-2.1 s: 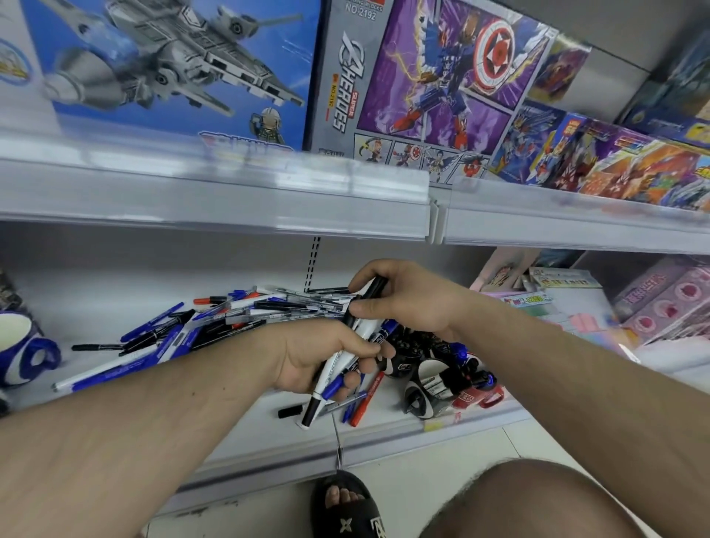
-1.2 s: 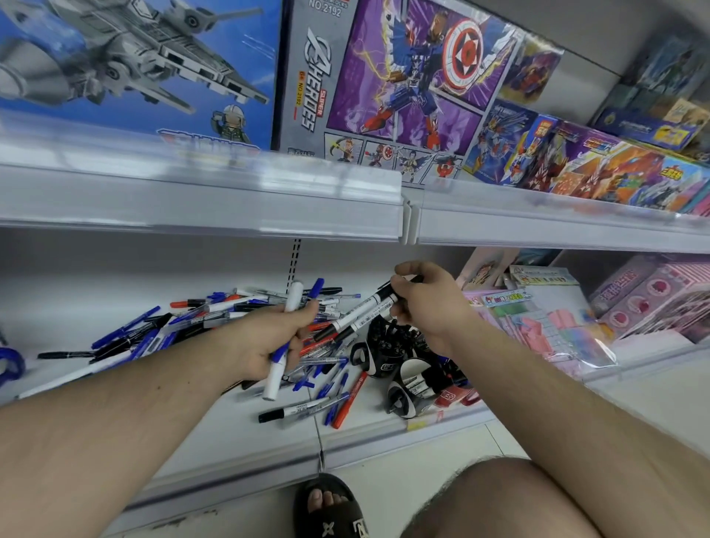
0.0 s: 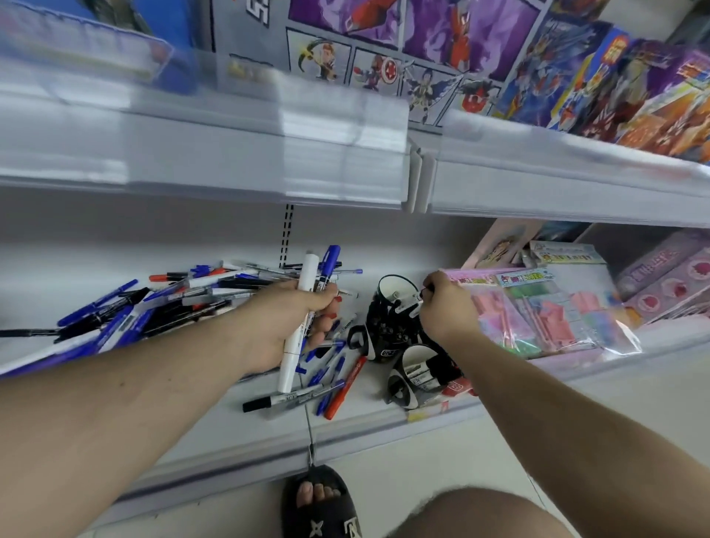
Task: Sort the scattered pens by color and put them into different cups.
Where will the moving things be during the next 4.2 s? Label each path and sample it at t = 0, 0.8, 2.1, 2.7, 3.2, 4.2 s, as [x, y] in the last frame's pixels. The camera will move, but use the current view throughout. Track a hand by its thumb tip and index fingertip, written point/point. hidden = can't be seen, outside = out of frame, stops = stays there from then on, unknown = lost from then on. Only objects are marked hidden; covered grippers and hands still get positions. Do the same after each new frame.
all-white marker: [297, 323] [278, 333] [346, 344] [347, 339] [417, 274] hidden
blue marker: [321, 288] [308, 303] hidden hidden hidden hidden
left hand: [337, 295]/[341, 296] [322, 316]/[329, 310] [358, 345]/[371, 321] [363, 351]/[374, 314] [344, 308]/[337, 284] [292, 326]/[296, 305]
right hand: [435, 296]/[429, 288] [376, 281]/[383, 282] [442, 323]/[432, 307] [394, 270]/[377, 282] [445, 258]/[448, 246] [373, 273]/[381, 264]

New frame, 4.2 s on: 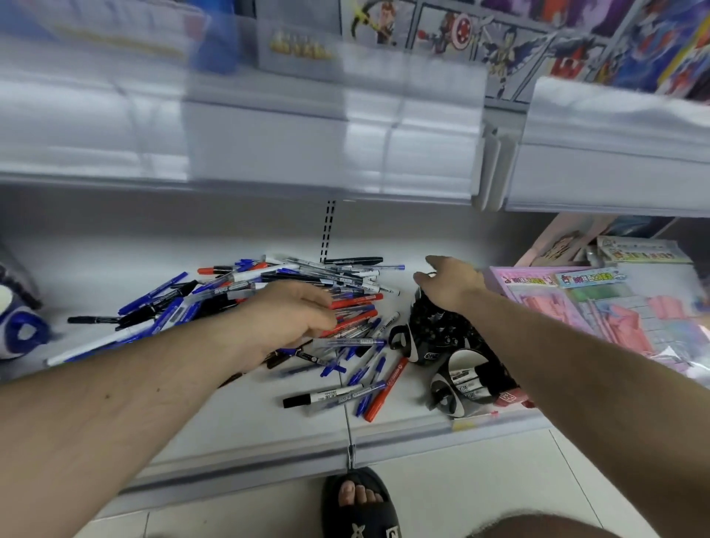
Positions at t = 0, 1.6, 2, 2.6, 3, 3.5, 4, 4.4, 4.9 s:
red marker: [386, 388] hidden [355, 363] hidden hidden hidden [227, 275] [187, 277] [178, 257]
white marker with black cap: [318, 396] hidden [334, 424] [302, 431] [273, 457] [292, 468] [299, 396] [267, 361] [226, 316]
clear pens with blue ends: [355, 394] hidden hidden [295, 413] [237, 433] [228, 435] [241, 399] [208, 398] [134, 307]
bunch of blue retractable pens: [366, 372] hidden hidden [299, 374] [216, 359] [189, 357] [193, 321] [160, 322] [116, 266]
left hand: [334, 327]/[338, 305] [244, 358]/[250, 345] [243, 368]/[258, 351] [236, 371]/[240, 367] [220, 305]/[225, 323] [154, 241]/[164, 246] [266, 264]/[295, 269] [251, 269]/[274, 286] [234, 243]/[235, 256]

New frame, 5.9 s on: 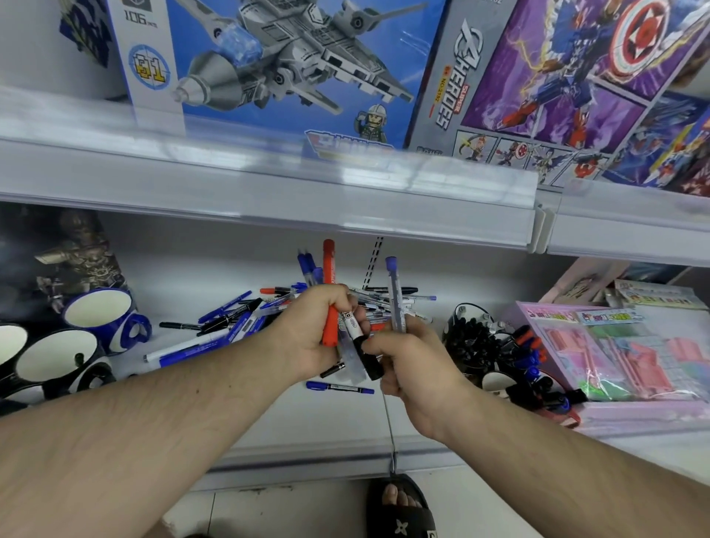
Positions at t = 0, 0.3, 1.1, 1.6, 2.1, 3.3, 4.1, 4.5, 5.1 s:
red marker: [330, 293] [338, 298] [348, 305] [366, 328] [292, 322] outside outside outside outside
white marker with black cap: [359, 344] [367, 345] [361, 345] [379, 367] [287, 372] outside outside outside [30, 345]
clear pens with blue ends: [396, 305] [370, 312] [398, 344] [403, 348] [350, 316] [75, 344] outside hidden hidden
bunch of blue retractable pens: [314, 291] [327, 295] [340, 295] [357, 311] [284, 308] outside outside outside outside
left hand: [352, 316]/[355, 303] [364, 315]/[370, 310] [383, 301]/[385, 305] [406, 335]/[407, 333] [324, 327]/[314, 316] outside outside outside [20, 295]/[49, 299]
right hand: [362, 349]/[375, 335] [332, 371]/[354, 336] [397, 362]/[381, 363] [381, 386]/[383, 379] [373, 337]/[357, 330] [119, 322]/[102, 310] [20, 331]/[13, 348] outside/[7, 322] [54, 372]/[18, 379]

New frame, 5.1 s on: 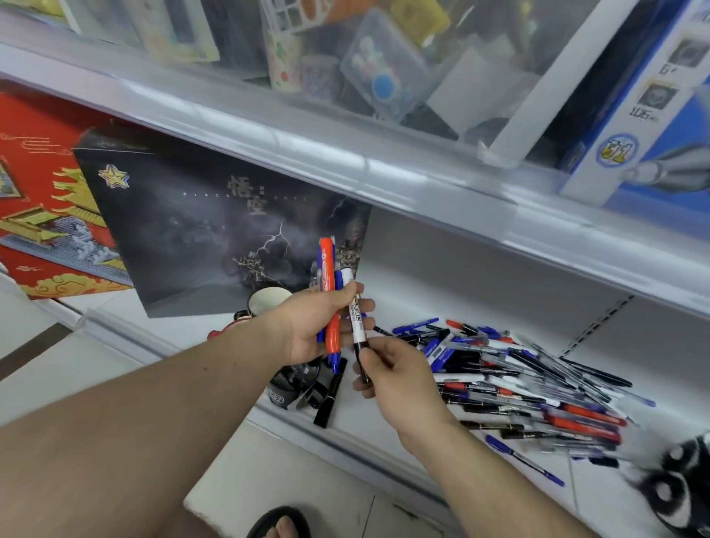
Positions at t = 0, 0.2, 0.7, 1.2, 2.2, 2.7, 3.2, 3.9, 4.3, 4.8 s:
red marker: [330, 295] [358, 310] [563, 381] outside outside outside outside outside outside outside
white marker with black cap: [356, 324] [418, 319] [664, 394] outside outside hidden hidden hidden hidden hidden
bunch of blue retractable pens: [331, 308] [348, 324] [527, 387] outside outside outside outside outside outside outside
left hand: [358, 284]/[368, 292] [385, 304]/[381, 310] [574, 384]/[571, 398] outside outside outside outside outside outside outside
right hand: [365, 351]/[353, 349] [454, 350]/[438, 330] outside outside outside outside outside outside outside outside

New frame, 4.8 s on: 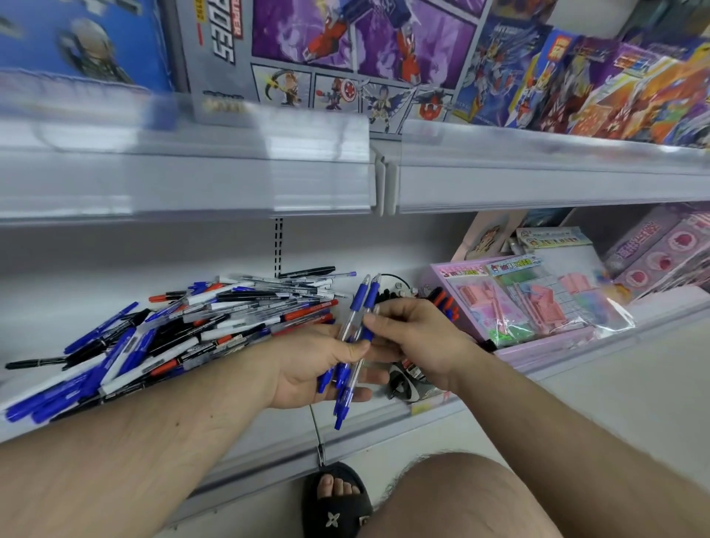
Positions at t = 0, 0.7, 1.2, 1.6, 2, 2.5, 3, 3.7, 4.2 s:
bunch of blue retractable pens: [351, 346] [249, 356] [7, 403] outside outside hidden hidden outside outside
left hand: [371, 350]/[386, 343] [267, 361]/[282, 369] [2, 432]/outside outside outside outside outside outside outside
right hand: [362, 317]/[355, 325] [269, 278]/[271, 301] [41, 372]/[25, 383] outside outside outside [45, 395]/[40, 410] [144, 405]/[143, 416] [151, 390]/[143, 399]

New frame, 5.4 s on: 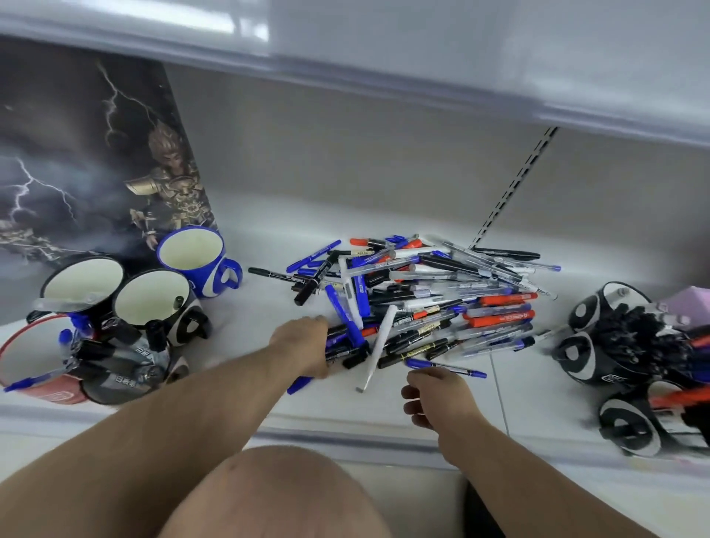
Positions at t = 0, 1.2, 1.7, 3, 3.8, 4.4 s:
bunch of thick blue and black markers: [322, 361] [293, 319] [451, 295] [546, 350] [604, 371] [666, 362]
gray marker with black cap: hidden [312, 313] [498, 272] outside outside outside
left hand: [326, 370]/[318, 331] [323, 323]/[323, 309] [511, 278]/[520, 287] [597, 329]/[686, 325] [667, 360]/outside outside
right hand: [412, 381]/[405, 382] [435, 344]/[428, 354] [518, 303]/[509, 329] [645, 451]/[687, 455] [696, 446]/outside outside

